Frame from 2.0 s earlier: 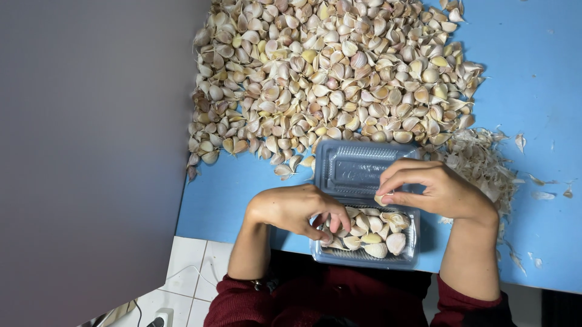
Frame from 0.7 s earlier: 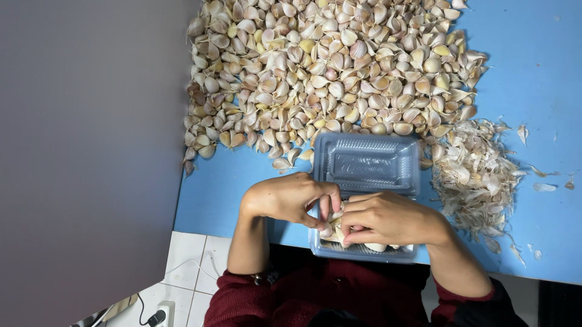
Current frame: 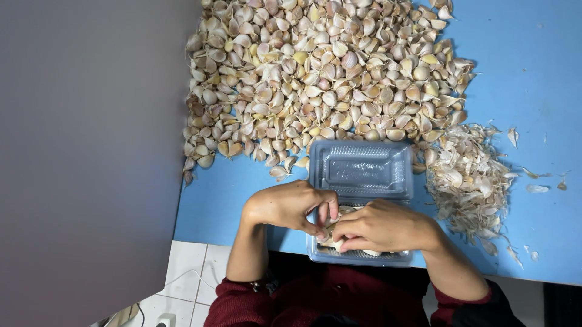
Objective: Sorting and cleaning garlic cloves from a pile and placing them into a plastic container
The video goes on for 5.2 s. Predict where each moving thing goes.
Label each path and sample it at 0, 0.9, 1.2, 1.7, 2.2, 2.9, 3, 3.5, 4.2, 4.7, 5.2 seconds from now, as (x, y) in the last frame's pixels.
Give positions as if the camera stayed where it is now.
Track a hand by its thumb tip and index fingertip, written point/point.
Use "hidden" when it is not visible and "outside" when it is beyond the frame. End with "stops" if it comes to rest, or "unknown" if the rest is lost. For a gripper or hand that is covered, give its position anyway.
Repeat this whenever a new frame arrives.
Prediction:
large white garlic clove: hidden hidden hidden hidden (401, 116) (405, 109) (407, 106) (391, 147) (366, 151) stops
small yellowish garlic clove: hidden hidden hidden hidden hidden hidden (288, 111) (324, 138) (349, 149) (353, 150) (356, 149)
left hand: (321, 237)/(329, 217) (310, 127)/(306, 126) (309, 130)/(311, 123) (317, 129)/(316, 120) (305, 121)/(304, 104) (294, 114)/(287, 107) (292, 112)/(287, 107) (330, 148)/(330, 130) (350, 157)/(351, 140) (349, 157)/(349, 140) (346, 154)/(345, 150)
right hand: (342, 252)/(353, 242) (359, 210)/(352, 208) (394, 128)/(390, 121) (390, 133)/(387, 122) (390, 128)/(394, 119) (400, 121)/(410, 110) (402, 119)/(410, 99) (395, 153)/(386, 138) (354, 157)/(351, 142) (356, 157)/(351, 138) (358, 157)/(355, 142)

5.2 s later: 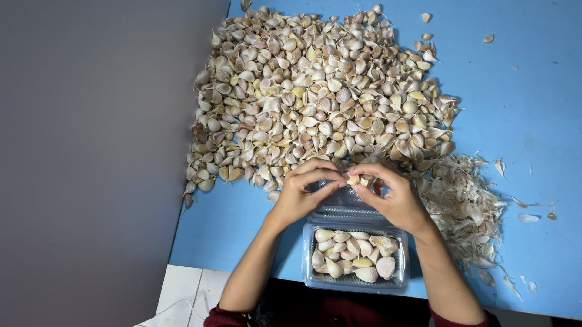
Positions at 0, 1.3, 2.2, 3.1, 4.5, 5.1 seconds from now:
large white garlic clove: (366, 181) (352, 177) (366, 172) (376, 174) hidden (377, 202)
small yellowish garlic clove: (353, 180) (361, 180) (350, 169) (359, 173) (348, 179) (346, 191)
left hand: (344, 184)/(343, 181) (338, 175)/(336, 173) (452, 210)/(445, 215) (364, 183)/(368, 161) (342, 183)/(343, 169) (346, 199)/(350, 185)
right hand: (355, 187)/(352, 173) (358, 185)/(355, 173) (350, 174)/(351, 163) (361, 180)/(360, 167) (357, 185)/(358, 182) (371, 193)/(365, 189)

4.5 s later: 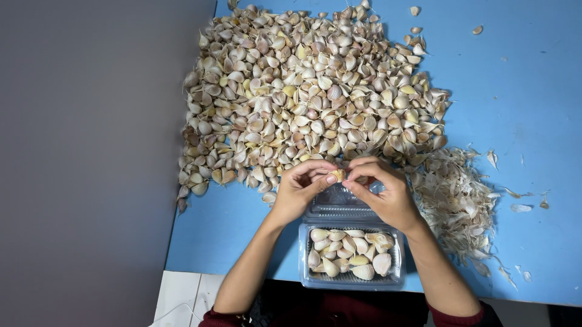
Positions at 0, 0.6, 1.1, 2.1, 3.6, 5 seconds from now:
large white garlic clove: hidden (366, 196) (361, 229) (341, 257) hidden hidden
small yellowish garlic clove: (337, 174) (336, 186) (344, 203) (345, 210) (361, 268) (361, 255)
left hand: (332, 179)/(332, 165) (337, 194)/(340, 180) (343, 215)/(347, 194) (345, 222)/(350, 205) (347, 279)/(367, 263) (360, 265)/(370, 255)
right hand: (347, 181)/(348, 177) (361, 188)/(355, 184) (370, 224)/(361, 226) (356, 254)/(346, 256) (367, 214)/(368, 209) (369, 193)/(366, 183)

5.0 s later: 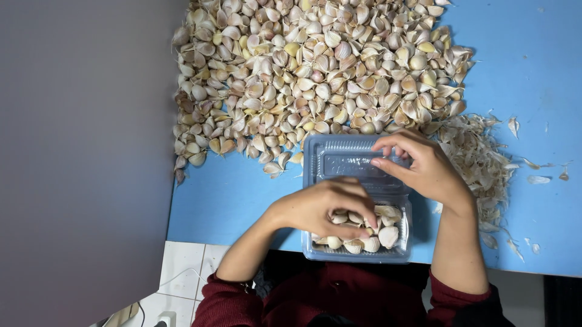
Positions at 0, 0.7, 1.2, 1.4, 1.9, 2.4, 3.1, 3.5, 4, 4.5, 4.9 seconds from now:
white and tan garlic clove: hidden hidden hidden hidden hidden hidden hidden hidden hidden (323, 127) (354, 159)
small tan garlic clove: hidden hidden hidden hidden hidden hidden hidden (354, 107) (401, 88) (390, 125) (372, 146)
left hand: (365, 239)/(376, 229) (325, 139)/(329, 130) (325, 141)/(326, 129) (329, 159)/(330, 140) (325, 161)/(331, 148) (298, 112)/(310, 112) (299, 112)/(304, 105) (304, 116)/(304, 113) (296, 109)/(293, 109) (308, 130)/(313, 128) (336, 159)/(339, 157)
right hand: (377, 162)/(374, 151) (382, 146)/(382, 133) (380, 144)/(381, 131) (373, 172)/(370, 161) (343, 225)/(346, 219) (403, 109)/(403, 100) (374, 104)/(367, 99) (358, 111)/(352, 105) (394, 98)/(399, 79) (391, 129)/(381, 113) (370, 150)/(362, 139)

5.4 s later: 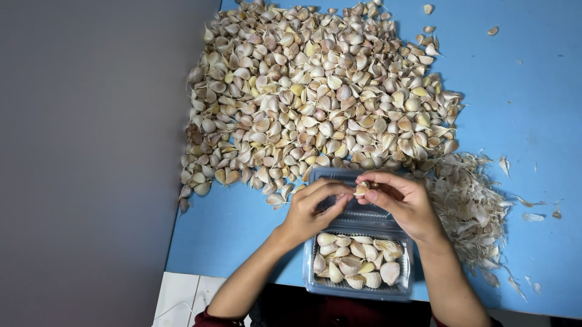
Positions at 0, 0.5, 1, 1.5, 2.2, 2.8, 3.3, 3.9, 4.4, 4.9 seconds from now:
white and tan garlic clove: (360, 191) (354, 188) (350, 195) (346, 193) (344, 194) (347, 194) (355, 193) (359, 197) (352, 208) (355, 213)
small tan garlic clove: (371, 184) (369, 187) hidden hidden hidden hidden (388, 194) hidden hidden hidden
thin strip of garlic skin: hidden hidden (360, 192) (371, 188) hidden hidden hidden hidden hidden hidden
left hand: (349, 193)/(351, 191) (352, 194)/(349, 190) (351, 195)/(352, 188) (345, 196)/(340, 187) (341, 200)/(340, 187) (351, 205)/(341, 190) (350, 199)/(348, 194) (353, 207)/(353, 191) (354, 216)/(350, 205) (354, 217)/(351, 208)
right hand: (369, 193)/(362, 178) (361, 197)/(358, 179) (364, 194)/(360, 189) (381, 181)/(378, 181) (470, 158)/(466, 156) (363, 198)/(359, 191) (365, 195)/(365, 185) (370, 192)/(371, 185) (364, 207)/(363, 206) (366, 216)/(365, 215)

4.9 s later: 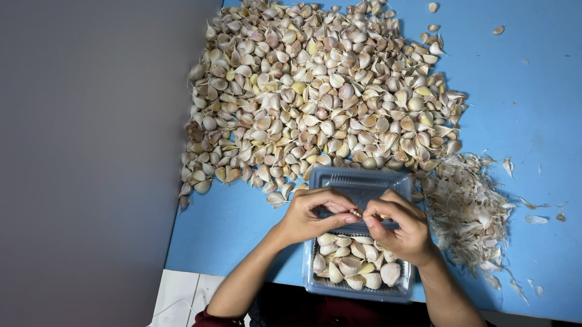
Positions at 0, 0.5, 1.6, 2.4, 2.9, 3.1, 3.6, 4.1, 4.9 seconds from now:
white and tan garlic clove: (356, 213) (359, 196) (356, 199) (351, 207) (353, 202) (352, 201) (352, 203) (355, 205) (356, 208)
small tan garlic clove: hidden (441, 200) (389, 208) (383, 207) (388, 202) (387, 204) hidden hidden hidden
left hand: (355, 218)/(352, 208) (351, 204)/(350, 192) (355, 207)/(354, 195) (348, 208)/(352, 191) (354, 213)/(357, 191) (354, 213)/(356, 191) (353, 213)/(354, 194) (354, 218)/(357, 199) (354, 219)/(355, 202)
right hand: (366, 216)/(366, 215) (416, 181)/(414, 180) (367, 201)/(366, 196) (369, 207)/(360, 214) (371, 203)/(363, 203) (365, 208)/(360, 195) (359, 213)/(357, 195) (365, 202)/(360, 200) (367, 203)/(361, 201)

